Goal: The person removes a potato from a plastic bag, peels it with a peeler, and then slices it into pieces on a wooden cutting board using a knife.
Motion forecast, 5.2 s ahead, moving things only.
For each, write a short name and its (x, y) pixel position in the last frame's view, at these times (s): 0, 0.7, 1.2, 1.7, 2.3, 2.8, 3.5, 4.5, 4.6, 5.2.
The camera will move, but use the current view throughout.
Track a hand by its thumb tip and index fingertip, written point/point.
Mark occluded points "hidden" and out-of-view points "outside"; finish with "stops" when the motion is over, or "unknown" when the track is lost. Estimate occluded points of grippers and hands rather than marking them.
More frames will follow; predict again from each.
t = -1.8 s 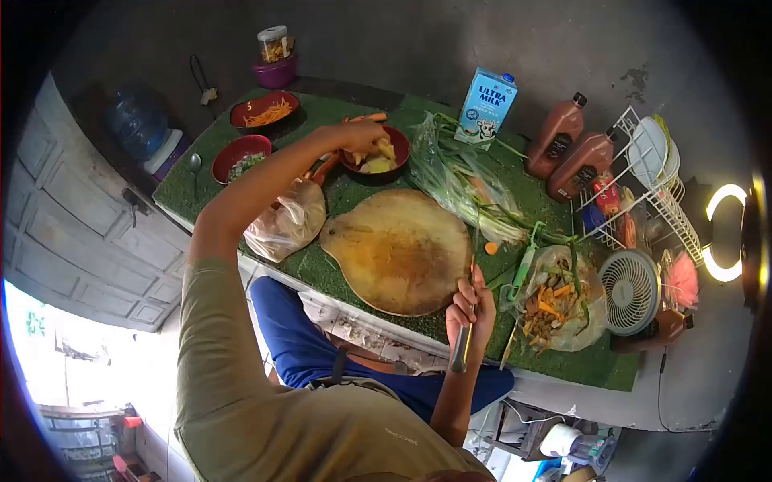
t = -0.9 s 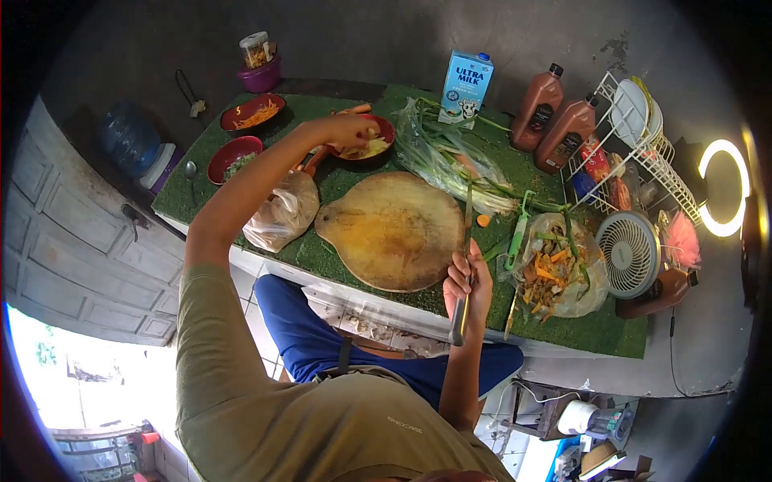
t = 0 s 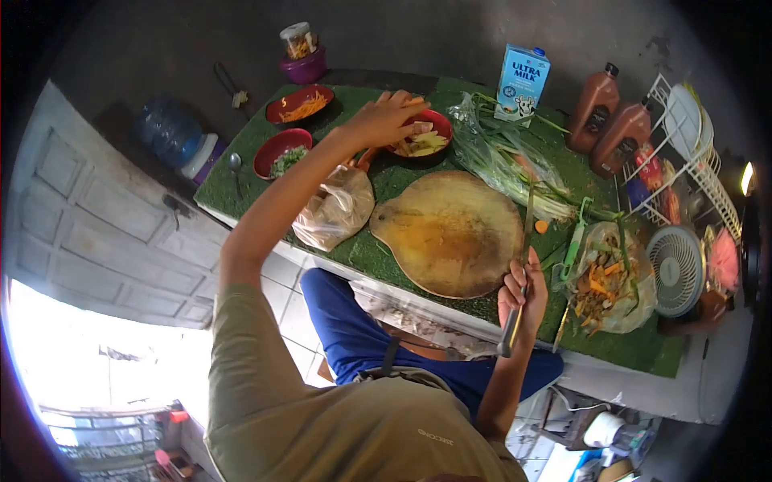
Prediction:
large steel kitchen knife: (525, 257) (483, 229) (477, 219) hidden hidden hidden (435, 208) stops
whole potato: hidden hidden hidden hidden hidden (330, 183) (596, 213) (587, 187) (589, 183) (621, 239)
green vegetable peeler: (575, 242) (575, 242) (575, 242) (575, 242) (575, 242) (575, 242) (575, 242) (585, 220) (600, 227) (626, 255)
plastic bag of potatoes: (334, 207) (331, 201) (331, 203) (322, 204) (332, 204) (319, 202) (332, 201) stops
left hand: (423, 126)/(423, 107) (323, 228)/(293, 191) (309, 242)/(306, 232) (313, 246)/(308, 235) (315, 250)/(313, 233) (322, 257)/(316, 240) (599, 192)/(603, 219) (574, 168)/(599, 179) (575, 160)/(601, 180) (619, 217)/(623, 245)
right hand: (531, 264)/(530, 245) (464, 242)/(464, 217) (466, 230)/(465, 213) (318, 201)/(316, 197) (347, 202)/(339, 198) (334, 193)/(334, 162) (595, 307)/(597, 309) (577, 249)/(586, 249) (593, 258)/(601, 258) (618, 293)/(628, 282)

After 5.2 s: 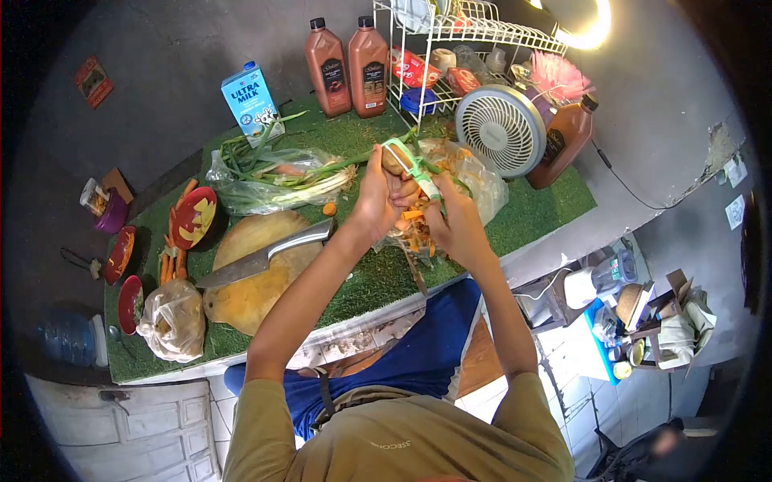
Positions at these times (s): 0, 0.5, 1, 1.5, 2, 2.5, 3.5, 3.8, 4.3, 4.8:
whole potato: (396, 159) (384, 158) (387, 167) (405, 166) (405, 165) (406, 163) (415, 162) (415, 163) (410, 166) (416, 162)
green vegetable peeler: (413, 167) (442, 157) (441, 168) (421, 172) (458, 155) (435, 161) (456, 156) (445, 160) (463, 156) (439, 156)
left hand: (380, 142)/(401, 162) (368, 142)/(390, 165) (367, 148)/(400, 165) (385, 149)/(420, 160) (385, 147)/(419, 157) (386, 145)/(419, 155) (394, 146)/(417, 172) (393, 147)/(419, 170) (389, 146)/(417, 166) (397, 143)/(432, 163)
right hand: (431, 205)/(434, 188) (457, 190)/(461, 170) (455, 196)/(456, 186) (442, 197)/(445, 182) (466, 186)/(468, 178) (454, 186)/(458, 180) (471, 186)/(475, 181) (464, 189)/(467, 183) (475, 179)/(479, 173) (447, 181)/(453, 174)

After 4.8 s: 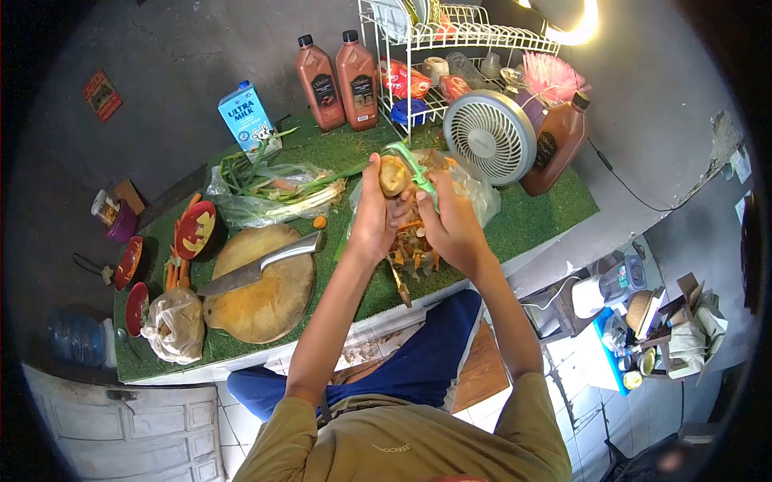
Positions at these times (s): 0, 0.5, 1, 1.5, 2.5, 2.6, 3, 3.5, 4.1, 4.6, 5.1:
whole potato: (393, 175) (384, 170) (383, 171) (397, 183) (393, 184) (391, 180) (396, 184) (386, 181) (399, 184) (405, 186) (451, 172)
green vegetable peeler: (414, 167) (409, 164) (426, 171) (408, 183) (438, 167) (436, 168) (415, 175) (439, 187) (420, 179) (453, 173) (482, 166)
left hand: (373, 156)/(410, 174) (364, 152)/(397, 155) (362, 153)/(387, 177) (376, 163)/(399, 185) (372, 165)/(385, 179) (370, 162)/(383, 176) (374, 164)/(386, 179) (360, 166)/(377, 174) (371, 169)/(385, 173) (384, 167)/(405, 179) (416, 133)/(412, 137)
right hand: (422, 192)/(429, 185) (419, 184)/(436, 189) (430, 191)/(443, 200) (416, 203)/(430, 210) (443, 183)/(453, 193) (444, 188)/(453, 198) (429, 197)/(439, 206) (435, 215)/(445, 214) (423, 216)/(430, 194) (431, 198)/(450, 170) (463, 174)/(465, 167)

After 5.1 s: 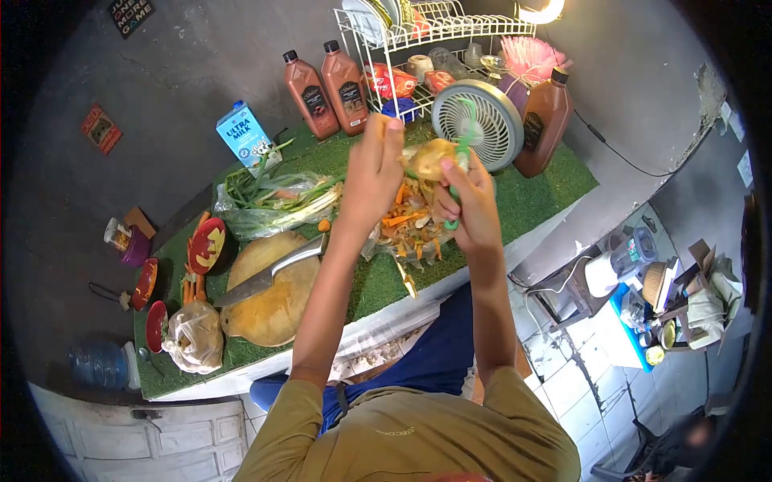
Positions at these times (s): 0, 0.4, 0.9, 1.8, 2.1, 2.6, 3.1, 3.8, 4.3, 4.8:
whole potato: (434, 160) (462, 183) (408, 210) (363, 215) (369, 219) (378, 201) (383, 188) (393, 182) stops
green vegetable peeler: (463, 151) (471, 206) (416, 230) (361, 227) (378, 221) (376, 212) (398, 191) (395, 187) (406, 180) (436, 159)
left hand: (397, 129)/(394, 133) (371, 158)/(347, 132) (401, 205)/(410, 201) (337, 202)/(369, 197) (347, 204)/(375, 204) (350, 195)/(378, 199) (361, 175)/(384, 183) (379, 165)/(403, 183) (374, 162)/(401, 170) (372, 166)/(393, 176)
right hand: (445, 161)/(447, 155) (483, 181)/(460, 187) (429, 208)/(394, 228) (374, 245)/(395, 240) (391, 237)/(411, 233) (395, 230)/(407, 225) (408, 212)/(427, 211) (407, 205)/(421, 202) (416, 198)/(433, 200) (443, 179)/(458, 185)

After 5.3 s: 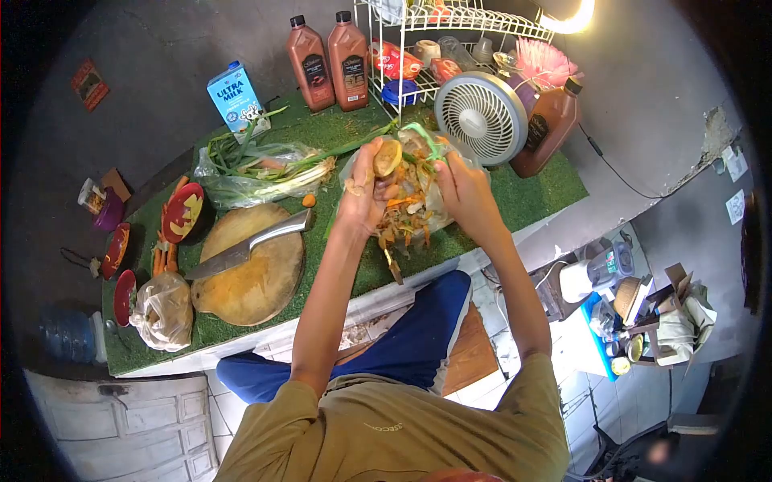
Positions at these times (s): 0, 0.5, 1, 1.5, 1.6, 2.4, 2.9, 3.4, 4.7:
green vegetable peeler: (427, 143) (399, 157) (441, 137) (396, 168) (414, 151) (433, 135) (403, 163) (416, 147) (430, 131)
left hand: (372, 139)/(394, 151) (370, 132)/(395, 141) (360, 136)/(376, 148) (374, 140)/(401, 147) (371, 141)/(396, 148) (373, 142)/(386, 157) (370, 142)/(390, 139) (381, 139)/(401, 158) (357, 134)/(380, 140)
right hand: (436, 164)/(446, 172) (410, 177)/(423, 183) (443, 158)/(454, 164) (411, 182)/(427, 180) (427, 167)/(442, 168) (441, 156)/(452, 161) (416, 181)/(431, 181) (427, 167)/(438, 172) (434, 155)/(446, 160)

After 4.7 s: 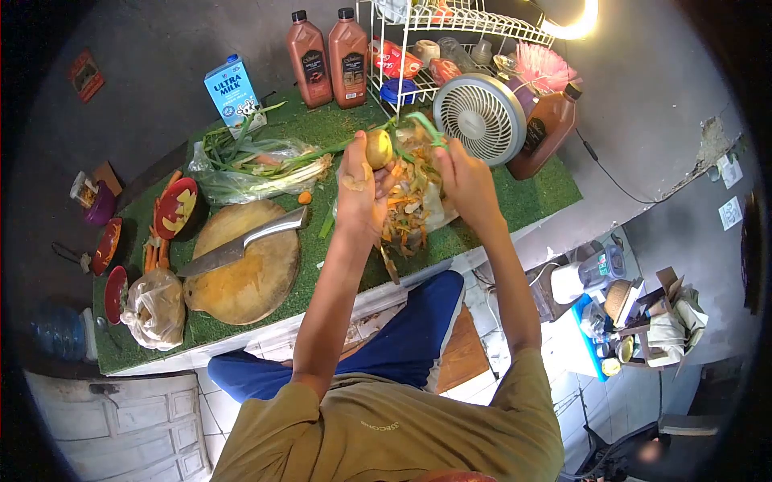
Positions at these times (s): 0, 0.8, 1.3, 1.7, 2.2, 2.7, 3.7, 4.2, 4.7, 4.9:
whole potato: (378, 149) (395, 152) (391, 153) (387, 147) (391, 156) (395, 160) (389, 167) (390, 166) (391, 156) (394, 155)
green vegetable peeler: (431, 131) (413, 147) (394, 160) (423, 145) (434, 140) (395, 170) (416, 162) (424, 155) (426, 147) (400, 161)
left hand: (359, 132)/(381, 139) (369, 130)/(403, 129) (360, 138)/(396, 142) (368, 132)/(394, 148) (366, 142)/(400, 150) (366, 143)/(397, 148) (372, 139)/(395, 163) (375, 146)/(393, 157) (366, 139)/(385, 151) (368, 143)/(387, 148)
right hand: (434, 155)/(445, 161) (426, 169)/(437, 172) (407, 181)/(419, 182) (430, 167)/(439, 173) (437, 162)/(449, 166) (409, 189)/(420, 191) (426, 185)/(441, 187) (433, 177)/(444, 181) (435, 173)/(445, 178) (411, 183)/(422, 183)

